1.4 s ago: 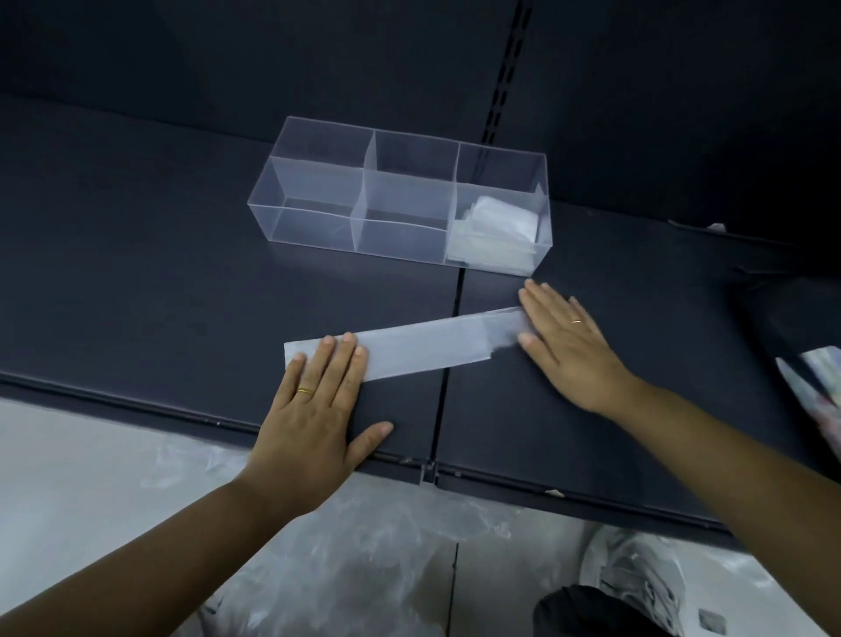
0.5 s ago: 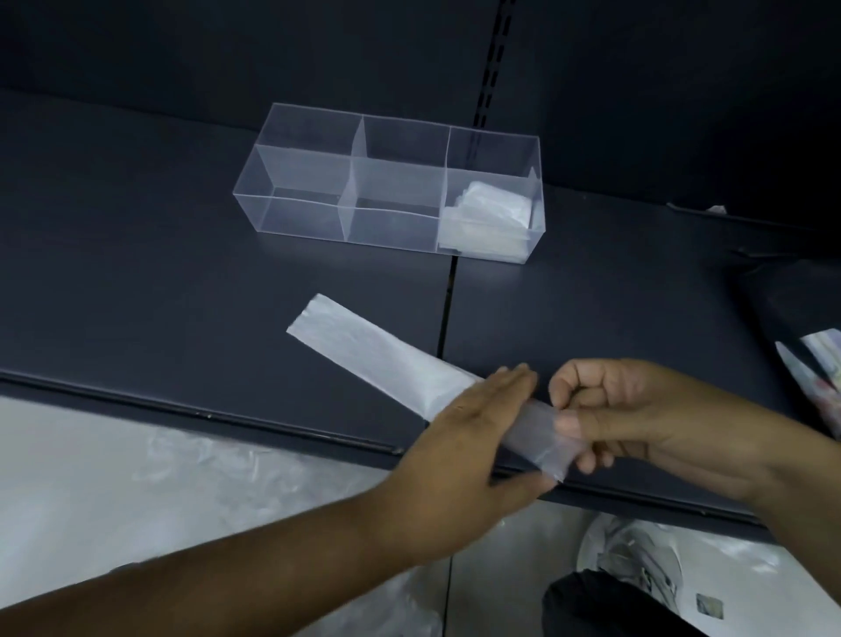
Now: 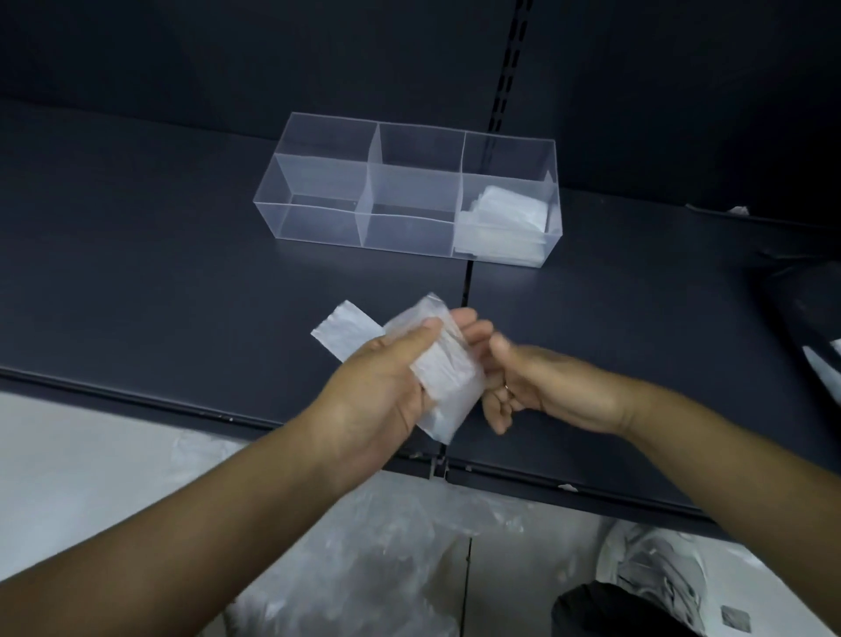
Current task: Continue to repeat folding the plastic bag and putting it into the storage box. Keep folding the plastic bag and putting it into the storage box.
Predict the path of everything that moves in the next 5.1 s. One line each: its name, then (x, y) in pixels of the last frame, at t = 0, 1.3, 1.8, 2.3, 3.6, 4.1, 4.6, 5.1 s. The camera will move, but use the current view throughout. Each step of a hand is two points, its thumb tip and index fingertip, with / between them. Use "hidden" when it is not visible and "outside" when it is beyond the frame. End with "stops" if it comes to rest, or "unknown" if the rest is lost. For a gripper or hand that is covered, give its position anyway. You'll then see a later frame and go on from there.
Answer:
translucent plastic bag: (427, 361) (410, 353) (405, 350) (410, 351) (460, 313) (512, 208) (498, 209) (508, 213)
left hand: (440, 322)/(474, 317) (427, 380)/(434, 399) (375, 335)/(372, 317) (410, 378)/(387, 320) (418, 319)/(406, 332) (391, 389)/(394, 381) (391, 395)/(392, 377) (332, 421)/(323, 365)
right hand: (489, 330)/(454, 391) (480, 361)/(473, 320) (426, 356)/(433, 356) (409, 367)/(427, 329) (480, 295)/(486, 286) (540, 204)/(553, 180) (466, 220)/(501, 256) (430, 599)/(390, 526)

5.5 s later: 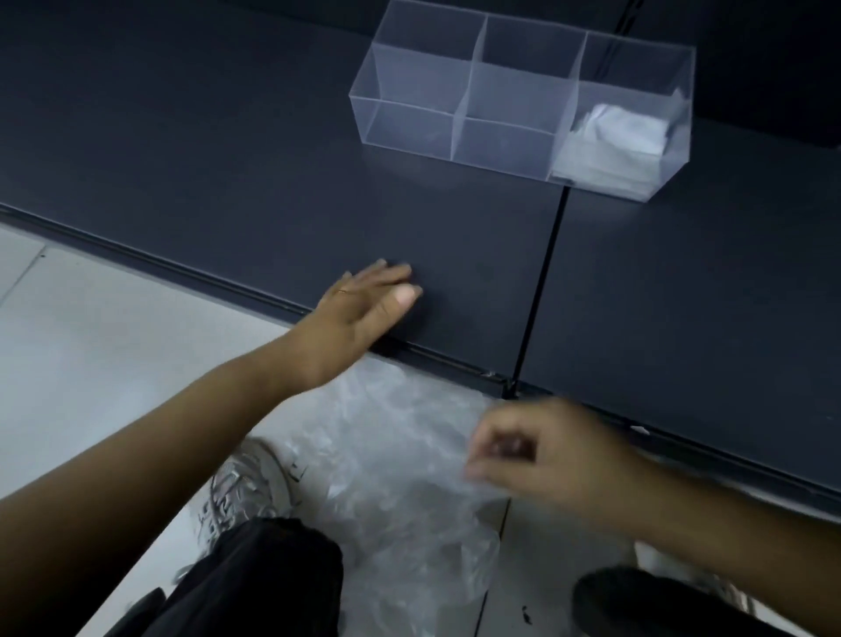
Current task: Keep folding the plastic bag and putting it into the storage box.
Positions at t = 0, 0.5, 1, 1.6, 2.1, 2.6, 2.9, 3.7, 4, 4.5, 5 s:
translucent plastic bag: (414, 453) (506, 290) (509, 278) (536, 258) (499, 307) (516, 280) (522, 294) (453, 300) (455, 296) (466, 287) (502, 277)
left hand: (411, 286)/(427, 284) (488, 273)/(476, 295) (462, 264)/(469, 289) (576, 207)/(560, 218) (504, 142)/(506, 170) (424, 147)/(424, 182) (370, 199)/(375, 224) (394, 196)/(390, 221) (404, 172)/(406, 212) (385, 172)/(390, 188) (386, 276)/(387, 306)
right hand: (456, 473)/(466, 464) (636, 218)/(654, 179) (563, 271)/(582, 278) (613, 193)/(629, 239) (558, 228)/(592, 189) (609, 232)/(609, 251) (667, 182)/(629, 246) (663, 234)/(653, 248) (605, 273)/(611, 268) (674, 228)/(684, 222) (556, 363)/(574, 317)

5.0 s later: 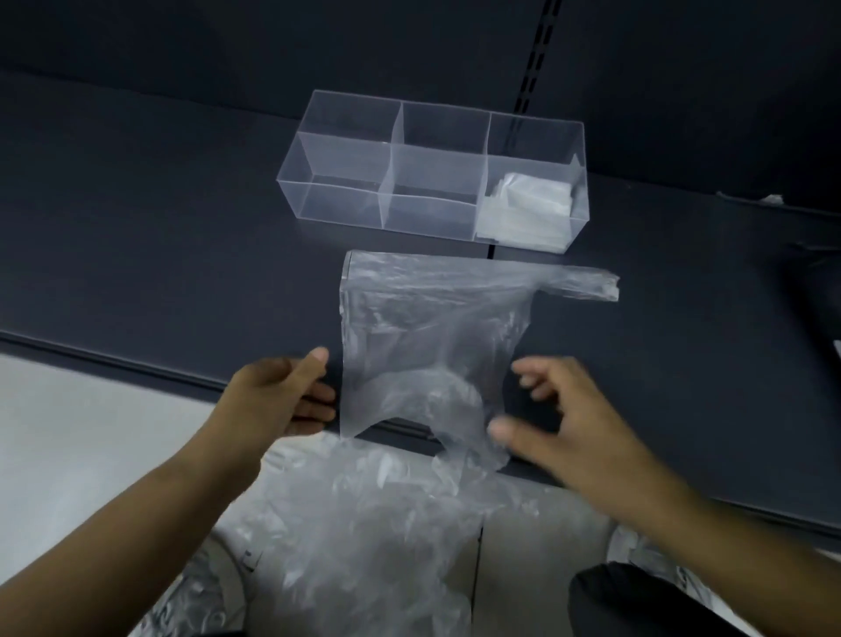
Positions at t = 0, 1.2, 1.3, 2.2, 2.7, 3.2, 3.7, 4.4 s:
translucent plastic bag: (431, 344) (458, 356) (457, 356) (464, 366) (464, 365) (444, 370) (451, 339) (444, 335)
left hand: (323, 349)/(328, 378) (356, 395)/(376, 412) (359, 407)/(371, 415) (413, 421)/(395, 351) (377, 457)/(408, 428) (332, 364)/(348, 359) (374, 329)/(374, 302) (418, 424)/(410, 352)
right hand: (486, 427)/(506, 373) (658, 398)/(665, 379) (649, 394)/(662, 386) (521, 393)/(548, 333) (498, 487)/(500, 431) (627, 385)/(629, 394) (591, 301)/(602, 300) (518, 362)/(517, 368)

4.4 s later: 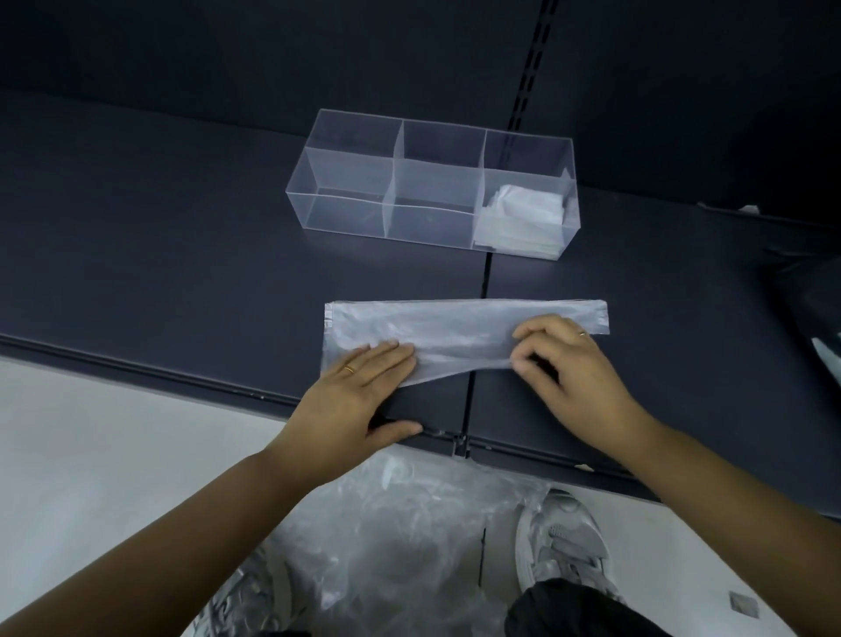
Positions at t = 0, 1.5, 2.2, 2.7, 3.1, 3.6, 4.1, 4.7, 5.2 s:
translucent plastic bag: (447, 336) (466, 332) (474, 379) (435, 352) (439, 368) (440, 366) (417, 347) stops
left hand: (423, 421)/(414, 354) (407, 390)/(384, 327) (585, 451)/(564, 337) (462, 342)/(488, 338) (361, 294)/(367, 279) (454, 408)/(463, 388) (391, 328)/(408, 337) (391, 334)/(386, 300) (435, 378)/(382, 317)
right hand: (517, 361)/(517, 367) (591, 320)/(596, 291) (579, 451)/(565, 411) (476, 393)/(477, 374) (488, 391)/(493, 380) (495, 364)/(491, 345) (455, 348)/(459, 339) (436, 344)/(443, 354) (430, 361)/(450, 364)

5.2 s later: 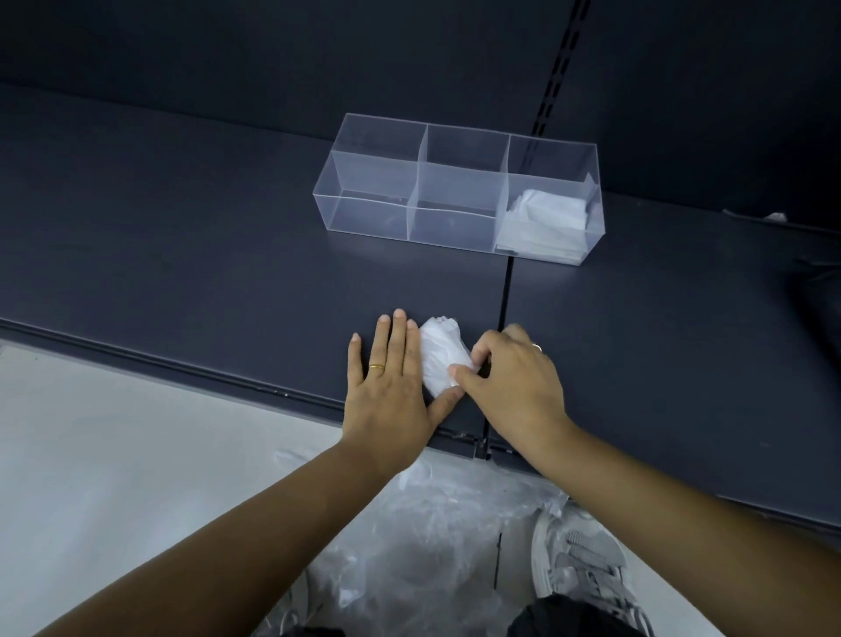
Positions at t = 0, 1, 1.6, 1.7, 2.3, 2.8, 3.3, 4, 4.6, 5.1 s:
translucent plastic bag: (443, 353) (546, 202) (534, 207) (556, 203) stops
translucent plastic bag: hidden hidden hidden hidden (429, 530) (458, 454) (489, 387) (472, 328) (512, 426) (486, 390)
left hand: (458, 380)/(404, 319) (439, 368)/(444, 369) (429, 405)/(431, 368) (428, 408)/(426, 371) (401, 447)/(392, 389) (426, 416)/(433, 402) (428, 370)/(428, 381) (402, 304)/(429, 310) (415, 297)/(437, 294) (333, 270)/(370, 300)
right hand: (452, 363)/(472, 367) (571, 217)/(581, 206) (523, 224)/(525, 221) (512, 253)/(513, 237) (454, 536)/(461, 534) (503, 324)/(506, 348) (477, 337)/(461, 287) (571, 304)/(548, 243) (566, 301)/(563, 321) (570, 248)/(594, 278)

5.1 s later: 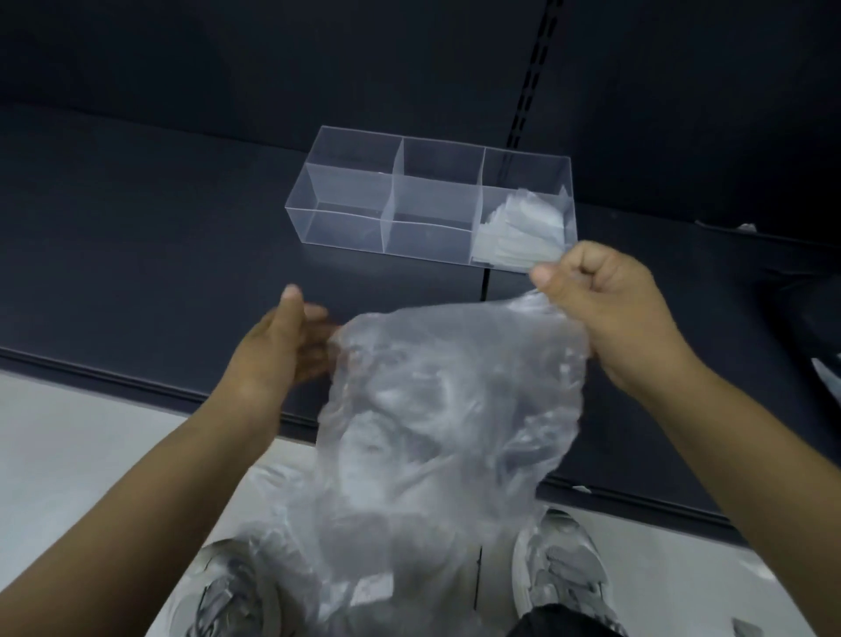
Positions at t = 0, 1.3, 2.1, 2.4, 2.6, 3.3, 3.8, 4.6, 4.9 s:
translucent plastic bag: (453, 407) (450, 392) (424, 389) (425, 375) (434, 369) (412, 347) (412, 351) (414, 359) (408, 361)
left hand: (299, 285)/(340, 315) (359, 329)/(381, 337) (365, 329)/(385, 336) (330, 326)/(352, 325) (330, 332)/(348, 338) (328, 301)/(337, 316) (335, 299)/(336, 308) (306, 275)/(316, 292) (323, 388)/(345, 403)
right hand: (534, 263)/(560, 293) (505, 308)/(502, 283) (390, 410)/(391, 379) (476, 314)/(476, 326) (562, 270)/(550, 296) (485, 359)/(558, 257) (535, 223)/(552, 217) (645, 264)/(642, 264) (475, 418)/(457, 395)

